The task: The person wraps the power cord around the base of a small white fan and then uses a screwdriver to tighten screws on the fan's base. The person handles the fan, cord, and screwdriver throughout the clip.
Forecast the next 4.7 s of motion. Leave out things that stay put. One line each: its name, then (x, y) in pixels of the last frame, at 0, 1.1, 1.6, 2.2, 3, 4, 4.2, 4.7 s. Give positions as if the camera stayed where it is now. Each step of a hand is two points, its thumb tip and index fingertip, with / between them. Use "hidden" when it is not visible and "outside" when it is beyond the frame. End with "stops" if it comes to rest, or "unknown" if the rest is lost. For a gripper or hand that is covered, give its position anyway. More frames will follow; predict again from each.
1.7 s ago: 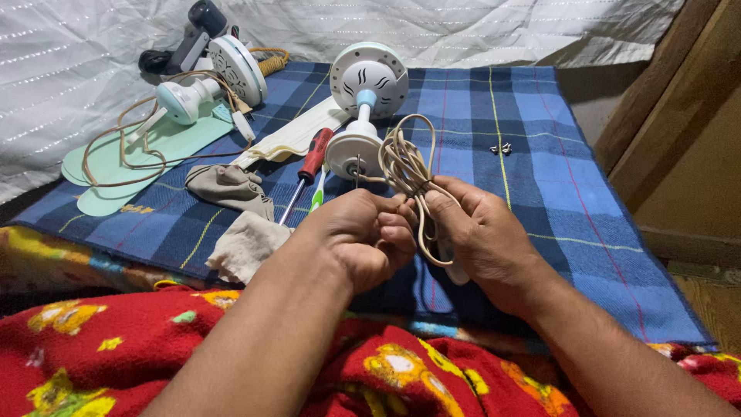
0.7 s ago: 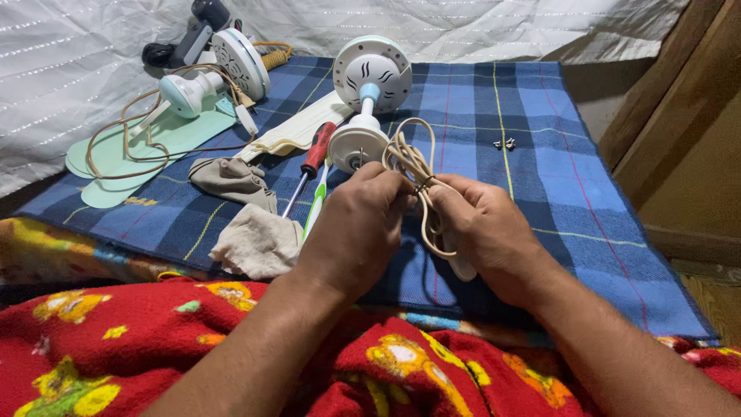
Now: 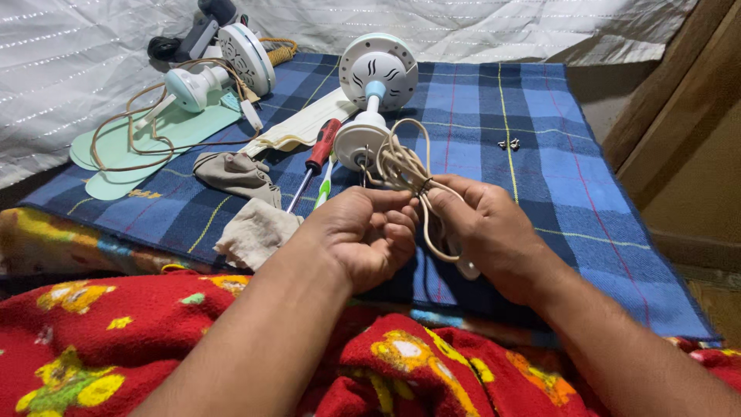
bundled beige power cord: (421, 185) (423, 185) (432, 182) (430, 187) (458, 183) (463, 178) (458, 167) (443, 171)
left hand: (409, 192)/(409, 201) (412, 195)/(408, 203) (424, 200)/(410, 187) (420, 192)/(420, 199) (433, 166)/(438, 197) (445, 164)/(434, 203) (434, 171)/(425, 203) (428, 170)/(425, 192)
right hand: (435, 195)/(412, 199) (432, 195)/(409, 182) (443, 189)/(418, 192) (440, 188)/(417, 197) (475, 170)/(451, 186) (474, 192)/(456, 169) (469, 189)/(459, 165) (444, 197)/(442, 175)

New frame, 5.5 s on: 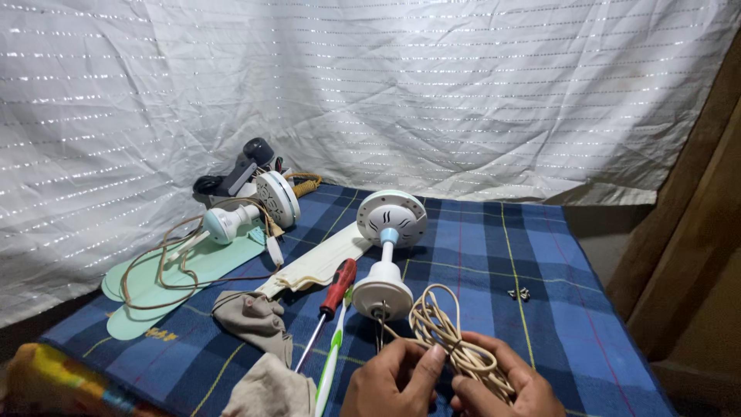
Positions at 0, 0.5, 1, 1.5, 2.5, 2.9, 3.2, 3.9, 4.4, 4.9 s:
white fan body with blue collar: (388, 248) (388, 248) (391, 247) (400, 250) (416, 264) (424, 259) (435, 275) (439, 277) (418, 287) (431, 290)
bundled beige power cord: (454, 345) (463, 327) (478, 303) (478, 334) (492, 205) (473, 231) (472, 232) (471, 235) (457, 225) (485, 182)
left hand: (435, 349)/(432, 361) (415, 307)/(412, 325) (415, 270)/(366, 258) (422, 280)/(384, 283) (383, 160)/(425, 197) (432, 176)/(437, 222) (442, 200)/(446, 240) (420, 289)/(417, 279) (438, 311)/(426, 302) (446, 230)/(403, 212)
right hand: (457, 375)/(458, 336) (466, 365)/(467, 329) (491, 341)/(491, 304) (485, 366)/(495, 331) (480, 221)/(483, 220) (421, 260)/(472, 222) (431, 238)/(437, 230) (434, 238)/(433, 251) (450, 266)/(456, 227) (495, 207)/(490, 196)

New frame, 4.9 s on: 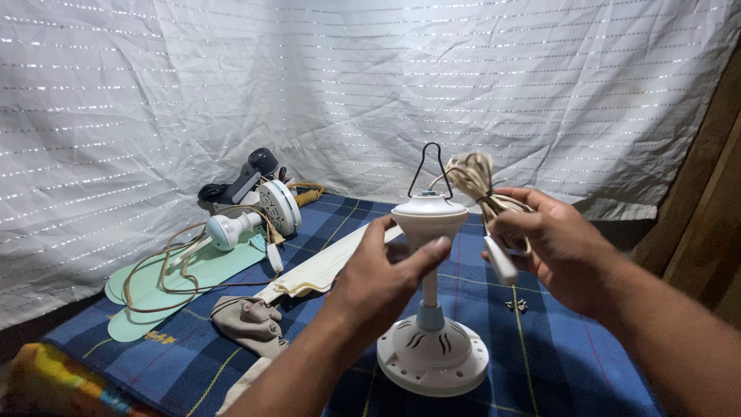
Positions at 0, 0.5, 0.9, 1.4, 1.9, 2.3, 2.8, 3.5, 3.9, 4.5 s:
white fan body with blue collar: (430, 301) (433, 297) (433, 297) (438, 299) stops
bundled beige power cord: (484, 195) (483, 177) (491, 173) (465, 178) (462, 176) (453, 179) (401, 182) (378, 180) (409, 200) (407, 195)
left hand: (441, 245)/(400, 223) (459, 219)/(420, 195) (451, 215)/(417, 190) (453, 223)/(439, 193) (469, 225)/(446, 191) (427, 172)/(437, 203) (372, 172)/(378, 185) (401, 187)/(371, 177) (411, 206)/(381, 164) (414, 203)/(383, 171)
right hand: (494, 220)/(490, 208) (539, 151)/(498, 176) (534, 151)/(496, 158) (486, 159)/(481, 156) (481, 156)/(477, 158) (479, 182)/(462, 182) (473, 194)/(451, 152) (461, 181)/(460, 169) (454, 188)/(452, 188) (453, 179)/(455, 176)

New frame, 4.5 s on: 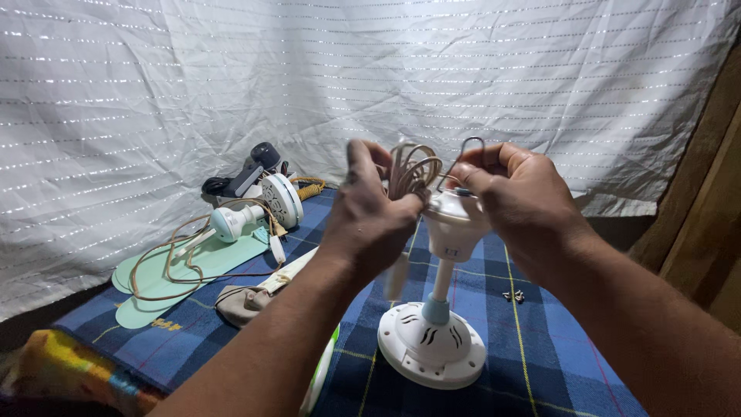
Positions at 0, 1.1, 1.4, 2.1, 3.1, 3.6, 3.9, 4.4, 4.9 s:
bundled beige power cord: (408, 185) (440, 176) (421, 186) (419, 211) (419, 183) (416, 211) (425, 204) (415, 196) (429, 187)
left hand: (415, 192)/(384, 162) (443, 189)/(443, 156) (454, 185)/(428, 157) (439, 176)/(437, 175) (449, 176)/(430, 166) (452, 162)/(449, 160) (442, 165)/(438, 180) (461, 147)/(452, 187) (422, 185)/(431, 189)
right hand: (454, 169)/(456, 166) (452, 165)/(432, 168) (467, 172)/(446, 167) (475, 174)/(464, 170) (456, 176)/(453, 153) (467, 174)/(465, 155) (458, 190)/(452, 157) (439, 176)/(457, 140) (449, 179)/(440, 141)

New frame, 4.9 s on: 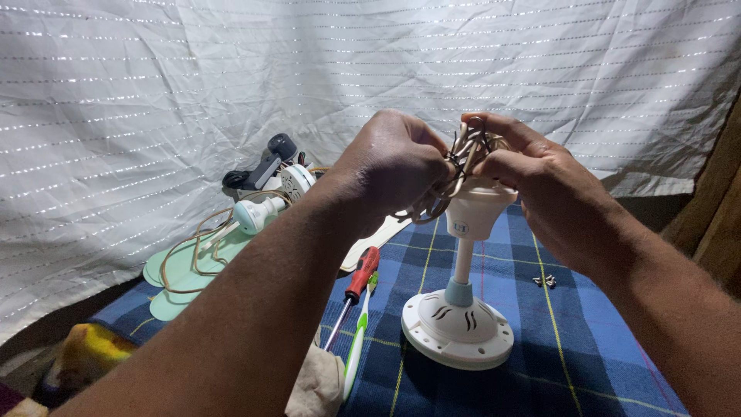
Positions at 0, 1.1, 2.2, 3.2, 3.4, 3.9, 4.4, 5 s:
white fan body with blue collar: (462, 273) (461, 274) (442, 282) (433, 282) (436, 279) (444, 281) (506, 279) (519, 298)
bundled beige power cord: (456, 164) (479, 152) (413, 195) stops
left hand: (443, 168)/(452, 172) (468, 145)/(461, 122) (457, 293)/(414, 265) (452, 306)/(449, 295) (456, 304)/(454, 292) (461, 307)/(456, 298) (517, 310)/(511, 288) (447, 272)/(446, 271)
right hand: (471, 161)/(459, 125) (491, 158)/(474, 129) (476, 353)/(488, 292) (464, 375)/(488, 316) (466, 376)/(491, 307) (467, 383)/(499, 294) (491, 393)/(525, 294) (489, 390)/(533, 330)

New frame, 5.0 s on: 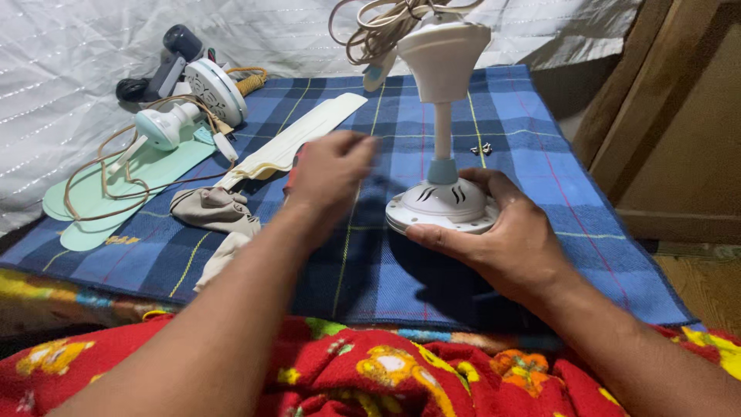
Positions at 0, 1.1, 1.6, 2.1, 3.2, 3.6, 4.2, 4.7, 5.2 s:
white fan body with blue collar: (442, 151) (411, 122) (388, 123) (390, 127) (393, 147) (392, 146) (392, 151) (402, 160) (400, 154)
red-handled screwdriver: (289, 185) (298, 186) (277, 84) (355, 90) (378, 91) (380, 72) (398, 76) (378, 78) (397, 81)
left hand: (374, 142)/(375, 145) (302, 194)/(285, 201) (287, 81)/(293, 99) (350, 59)/(352, 72) (374, 56)/(384, 70) (377, 51)/(391, 64) (410, 54)/(412, 57) (382, 64)/(393, 77) (397, 65)/(404, 79)
right hand: (417, 236)/(457, 183) (386, 178)/(442, 157) (372, 184)/(452, 130) (372, 193)/(443, 149) (367, 192)/(440, 147) (364, 192)/(436, 146) (367, 196)/(433, 152) (371, 198)/(444, 155) (370, 199)/(443, 156)

